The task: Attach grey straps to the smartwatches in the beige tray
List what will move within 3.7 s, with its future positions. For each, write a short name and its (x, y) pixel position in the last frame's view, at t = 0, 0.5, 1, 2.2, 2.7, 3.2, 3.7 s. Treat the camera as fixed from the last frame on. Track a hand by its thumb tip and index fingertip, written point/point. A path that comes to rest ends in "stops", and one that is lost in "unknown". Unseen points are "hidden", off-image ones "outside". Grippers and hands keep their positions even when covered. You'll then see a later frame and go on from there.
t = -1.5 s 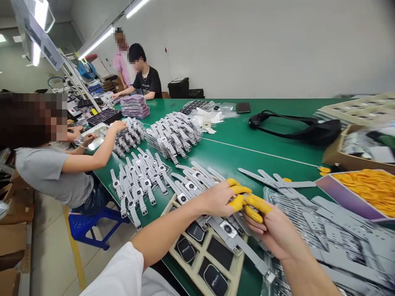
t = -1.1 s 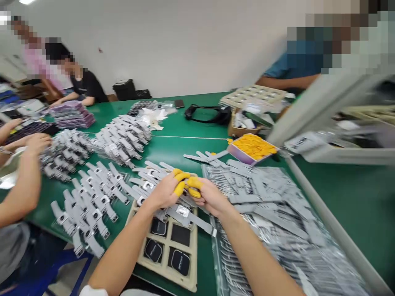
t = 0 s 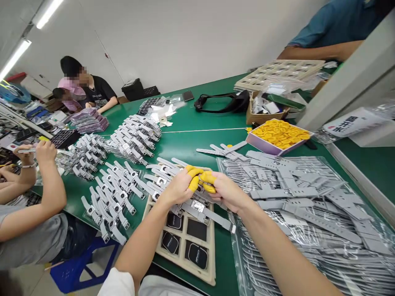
silver smartwatch body: (199, 176) (200, 176) (198, 174) (194, 169) (195, 168) (185, 162) (175, 178)
pair of grey straps: (202, 191) (204, 192) (202, 185) (200, 179) (200, 178) (196, 165) (194, 185)
left hand: (197, 179)/(206, 172) (199, 181)/(207, 172) (198, 178)/(206, 169) (192, 172)/(196, 163) (193, 172)/(198, 162) (188, 164)/(184, 152) (176, 180)/(180, 180)
right hand: (198, 180)/(201, 180) (200, 180)/(207, 183) (200, 175)/(203, 176) (199, 174)/(205, 174) (198, 170)/(203, 174) (211, 172)/(214, 175) (226, 202)/(225, 208)

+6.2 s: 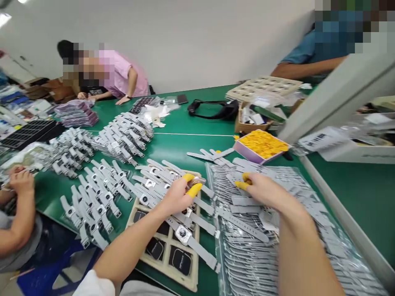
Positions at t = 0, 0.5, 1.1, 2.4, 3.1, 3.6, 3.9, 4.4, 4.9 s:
silver smartwatch body: (196, 182) (185, 173) (186, 174) (187, 177) (151, 158) (186, 177) (186, 176) (187, 178) (177, 169)
pair of grey straps: (236, 178) (201, 185) (190, 189) (191, 190) (173, 173) (190, 197) (189, 196) (191, 194) (188, 177)
left hand: (200, 186)/(199, 186) (192, 174)/(187, 175) (186, 180)/(193, 171) (185, 181)/(193, 178) (159, 155)/(157, 157) (182, 183)/(196, 173) (183, 180)/(195, 170) (186, 186)/(197, 177) (176, 173)/(182, 159)
right hand: (237, 183)/(244, 188) (218, 180)/(208, 185) (184, 183)/(188, 186) (186, 179)/(192, 186) (184, 182)/(189, 192) (182, 184)/(187, 190) (186, 181)/(190, 186) (187, 183)/(194, 188) (188, 181)/(192, 184)

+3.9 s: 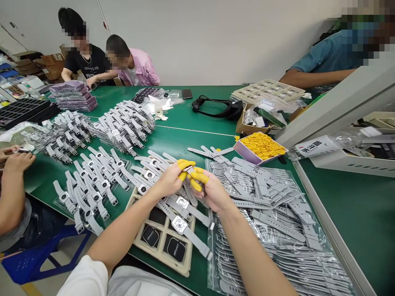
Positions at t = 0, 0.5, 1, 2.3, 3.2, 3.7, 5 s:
silver smartwatch body: (188, 169) (188, 171) (180, 161) (158, 212) stops
silver smartwatch body: hidden hidden hidden (136, 206) (183, 156) (190, 172) (187, 170)
pair of grey straps: (190, 188) (192, 187) (193, 170) (159, 214) stops
pair of grey straps: hidden hidden hidden (232, 177) (202, 170) (182, 190) (192, 190)
left hand: (185, 172)/(198, 164) (187, 179)/(198, 170) (179, 165)/(186, 152) (133, 208)/(138, 204) (184, 160)/(187, 156) (182, 174)/(196, 172) (180, 174)/(194, 169)
right hand: (190, 173)/(192, 178) (189, 175)/(196, 181) (191, 174)/(193, 177) (232, 181)/(234, 182) (196, 171)/(208, 168) (178, 179)/(180, 184) (185, 175)/(188, 182)

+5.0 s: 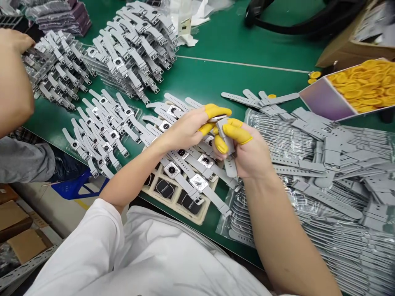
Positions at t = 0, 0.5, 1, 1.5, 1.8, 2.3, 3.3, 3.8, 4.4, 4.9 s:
silver smartwatch body: (218, 118) (214, 114) (213, 118) (216, 119) (215, 119) (191, 89) (213, 117) (218, 121) (203, 98) (149, 155)
pair of grey straps: (227, 146) (231, 144) (231, 146) (242, 146) (240, 147) (217, 109) (224, 132) (218, 140) (227, 107) (169, 169)
left hand: (205, 125)/(230, 117) (210, 120)/(229, 110) (206, 122)/(228, 112) (212, 123)/(226, 118) (215, 120)/(225, 119) (202, 88)/(189, 91) (204, 121)/(231, 107) (212, 127)/(232, 114) (199, 107)/(214, 89) (140, 150)/(143, 152)
right hand: (219, 124)/(220, 134) (228, 118)/(226, 128) (225, 118)/(222, 130) (229, 115)/(227, 130) (227, 114)/(223, 132) (218, 118)/(217, 132) (223, 121)/(224, 129) (219, 125)/(226, 127) (225, 121)/(229, 129) (275, 154)/(291, 145)

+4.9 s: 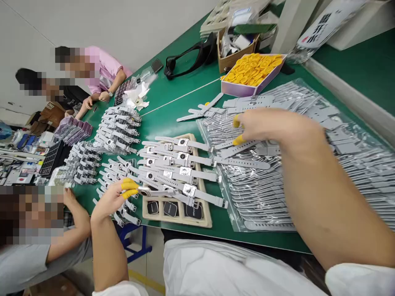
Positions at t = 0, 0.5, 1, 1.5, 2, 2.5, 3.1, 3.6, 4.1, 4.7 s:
silver smartwatch body: (193, 210) (193, 210) (195, 212) (190, 207) (170, 144) (171, 150) (173, 150) (161, 148) (160, 146) (167, 149)
pair of grey straps: (162, 194) (149, 190) stops
pair of grey straps: hidden hidden (216, 116) (208, 122) (174, 153) (169, 161) (175, 161) (180, 159) (169, 164) (169, 160)
left hand: (137, 190)/(141, 190) (142, 186)/(142, 186) (190, 216)/(188, 216) (186, 205)/(187, 205) (172, 150)/(175, 140) (170, 157)/(177, 143) (175, 156)/(180, 144) (167, 148)/(167, 145) (165, 148)/(167, 140) (167, 154)/(172, 139)
right hand: (232, 144)/(236, 133) (235, 133)/(239, 132) (209, 127)/(208, 115) (193, 120)/(205, 121) (164, 149)/(173, 153) (164, 154)/(174, 158) (169, 152)/(180, 156) (165, 149)/(176, 155) (164, 152)/(173, 155) (164, 153)/(172, 154)

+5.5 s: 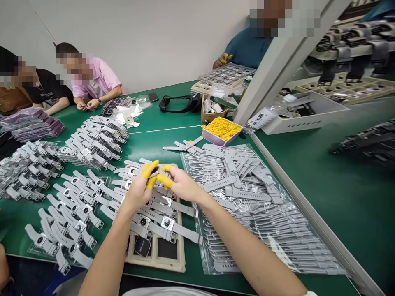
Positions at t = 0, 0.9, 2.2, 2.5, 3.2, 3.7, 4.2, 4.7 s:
silver smartwatch body: (154, 172) (166, 256) (167, 251) stops
silver smartwatch body: (143, 246) hidden (139, 247) (124, 223) (157, 172) (159, 174) (160, 173) (155, 172)
pair of grey straps: (162, 179) (173, 259) (173, 255) stops
pair of grey straps: hidden (235, 164) (233, 156) (204, 141) (162, 183) (163, 185) (165, 183) (167, 183)
left hand: (154, 177)/(159, 162) (150, 250)/(156, 251) (138, 248)/(136, 252) (127, 221)/(123, 216) (156, 177)/(163, 166) (156, 178)/(164, 168) (156, 178)/(164, 167) (159, 179)/(160, 166)
right hand: (157, 179)/(161, 179) (228, 165)/(242, 167) (229, 155)/(236, 156) (204, 146)/(206, 145) (155, 180)/(160, 183) (157, 180)/(162, 182) (160, 178)/(165, 181) (158, 175)/(162, 179)

